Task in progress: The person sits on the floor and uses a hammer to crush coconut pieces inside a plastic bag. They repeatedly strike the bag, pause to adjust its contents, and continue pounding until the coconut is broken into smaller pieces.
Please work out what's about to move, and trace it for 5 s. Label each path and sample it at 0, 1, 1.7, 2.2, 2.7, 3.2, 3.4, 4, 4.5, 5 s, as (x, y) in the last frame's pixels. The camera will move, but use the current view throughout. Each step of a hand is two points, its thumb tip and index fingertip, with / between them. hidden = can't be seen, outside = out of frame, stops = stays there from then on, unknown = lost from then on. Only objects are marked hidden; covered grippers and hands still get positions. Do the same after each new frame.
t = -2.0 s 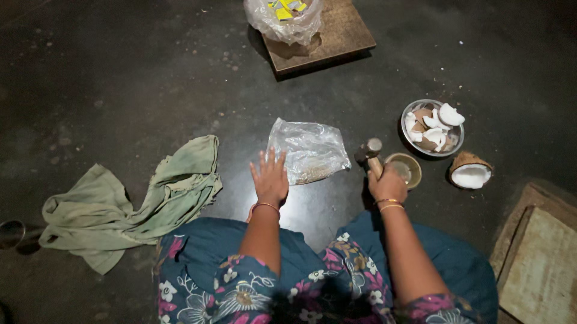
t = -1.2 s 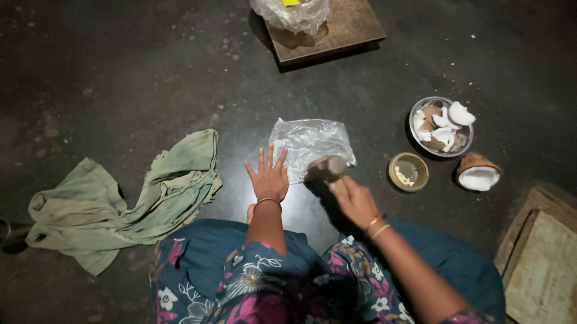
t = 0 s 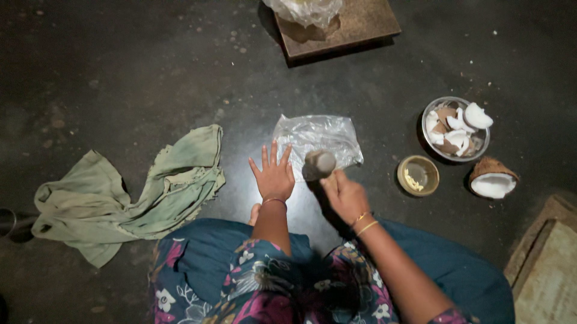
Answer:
hammer with wooden handle: (325, 174) (332, 167) (317, 166) (325, 172) (320, 178) (334, 170) (326, 175) (341, 169) (344, 163) (351, 161)
right hand: (325, 183)/(334, 175) (331, 175)/(337, 171) (317, 172)/(324, 169) (325, 183)/(330, 181) (321, 188)/(328, 187) (335, 180)/(338, 182) (326, 183)/(334, 186) (342, 175)/(343, 182) (347, 172)/(346, 180) (351, 168)/(351, 178)

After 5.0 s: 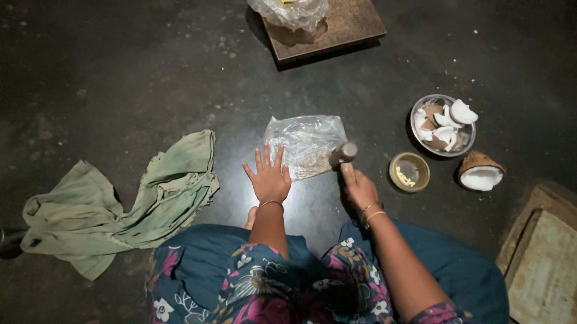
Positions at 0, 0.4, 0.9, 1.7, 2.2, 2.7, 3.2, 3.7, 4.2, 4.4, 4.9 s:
hammer with wooden handle: (345, 163) (344, 163) (342, 156) (334, 160) (330, 159) (320, 163) (316, 164) (330, 176) (335, 172) stops
right hand: (346, 170)/(346, 180) (343, 167)/(347, 174) (344, 162)/(342, 163) (337, 165)/(334, 178) (333, 165)/(332, 183) (324, 171)/(325, 179) (319, 170)/(322, 178) (332, 181)/(336, 186) (340, 179)/(339, 174) (337, 176)/(333, 176) (338, 174)/(337, 181)

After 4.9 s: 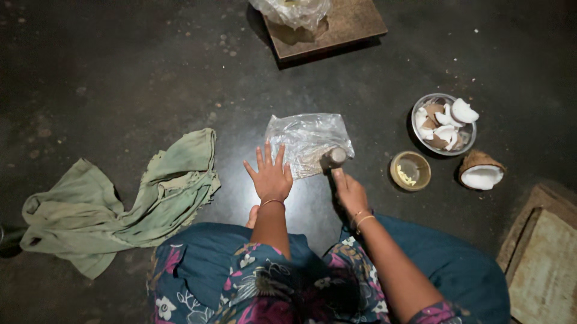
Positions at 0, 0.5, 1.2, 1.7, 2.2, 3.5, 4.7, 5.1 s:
hammer with wooden handle: (335, 167) (327, 170) (321, 170) (314, 174) (320, 174) (356, 155) (422, 192) (447, 206)
clear plastic bag with crushed bits: (308, 143) (308, 143) (308, 143) (308, 143) (308, 143) (308, 143) (315, 155) (335, 179)
left hand: (287, 166)/(282, 145) (288, 165)/(283, 145) (287, 164)/(283, 144) (286, 165)/(284, 144) (285, 166)/(283, 146) (284, 159)/(282, 136) (289, 149)/(267, 135) (337, 203)/(340, 179)
right hand: (338, 171)/(337, 179) (329, 175)/(330, 180) (327, 177)/(324, 185) (324, 179)/(324, 182) (327, 176)/(327, 178) (354, 161)/(354, 177) (371, 171)/(381, 163) (338, 188)/(356, 160)

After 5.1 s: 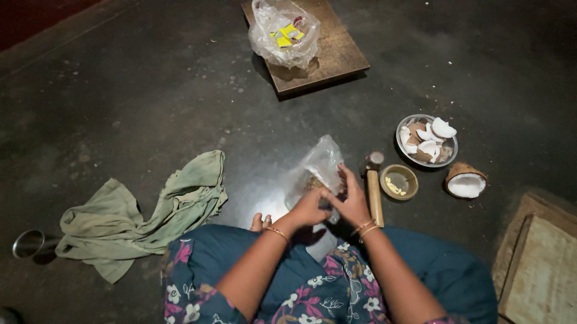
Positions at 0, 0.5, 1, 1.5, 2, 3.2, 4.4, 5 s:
clear plastic bag with crushed bits: (316, 176) (326, 184) (324, 184) (318, 182) (323, 170) (318, 168) (311, 160) (300, 174)
left hand: (329, 209)/(331, 187) (313, 181)/(309, 156) (310, 177)/(312, 153) (309, 176)/(307, 155) (294, 179)/(282, 152) (305, 174)/(300, 158) (292, 164)/(286, 145) (288, 162)/(297, 151)
right hand: (327, 192)/(341, 168) (354, 174)/(355, 170) (358, 173)/(360, 167) (336, 181)/(349, 169) (357, 168)/(354, 159) (323, 194)/(313, 180) (307, 169)/(311, 169) (327, 159)/(328, 140)

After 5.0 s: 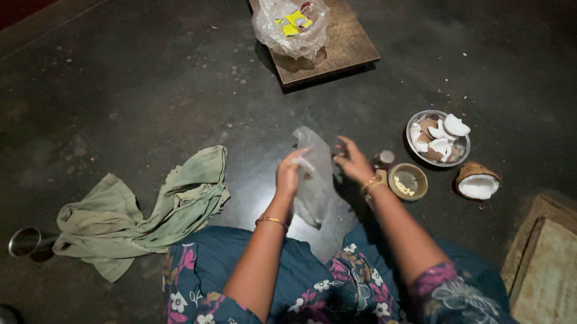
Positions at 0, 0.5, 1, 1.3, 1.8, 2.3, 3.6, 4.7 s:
clear plastic bag with crushed bits: (312, 177) (296, 173) (292, 171) (287, 172) (289, 166) (297, 169) (312, 160) (310, 156)
left hand: (297, 162)/(307, 151) (275, 156)/(274, 142) (280, 171)/(247, 153) (263, 169)/(256, 158) (264, 162)/(256, 161) (269, 167)/(259, 164) (277, 176)/(278, 181) (297, 185)/(306, 170)
right hand: (337, 159)/(338, 140) (319, 162)/(315, 165) (318, 161)/(319, 153) (323, 159)/(324, 154) (326, 162)/(326, 156) (339, 160)/(338, 157) (361, 167)/(357, 167) (328, 185)/(324, 168)

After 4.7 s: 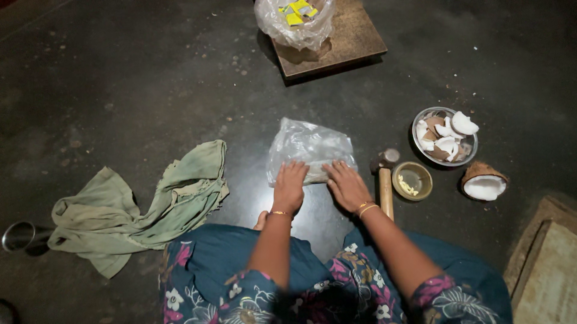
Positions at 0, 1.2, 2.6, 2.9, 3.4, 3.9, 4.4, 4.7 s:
hammer with wooden handle: (385, 178) (380, 163) (321, 165) (312, 174) (318, 169) (323, 165) (325, 161) (335, 154)
left hand: (297, 183)/(307, 167) (300, 181)/(295, 161) (294, 185)/(290, 165) stops
right hand: (329, 183)/(325, 165) (375, 172)/(374, 181) (326, 180)/(329, 181) (316, 188)/(322, 194) (321, 183)/(327, 189) (327, 177)/(330, 181) (330, 171)/(331, 172) (343, 169)/(341, 174)

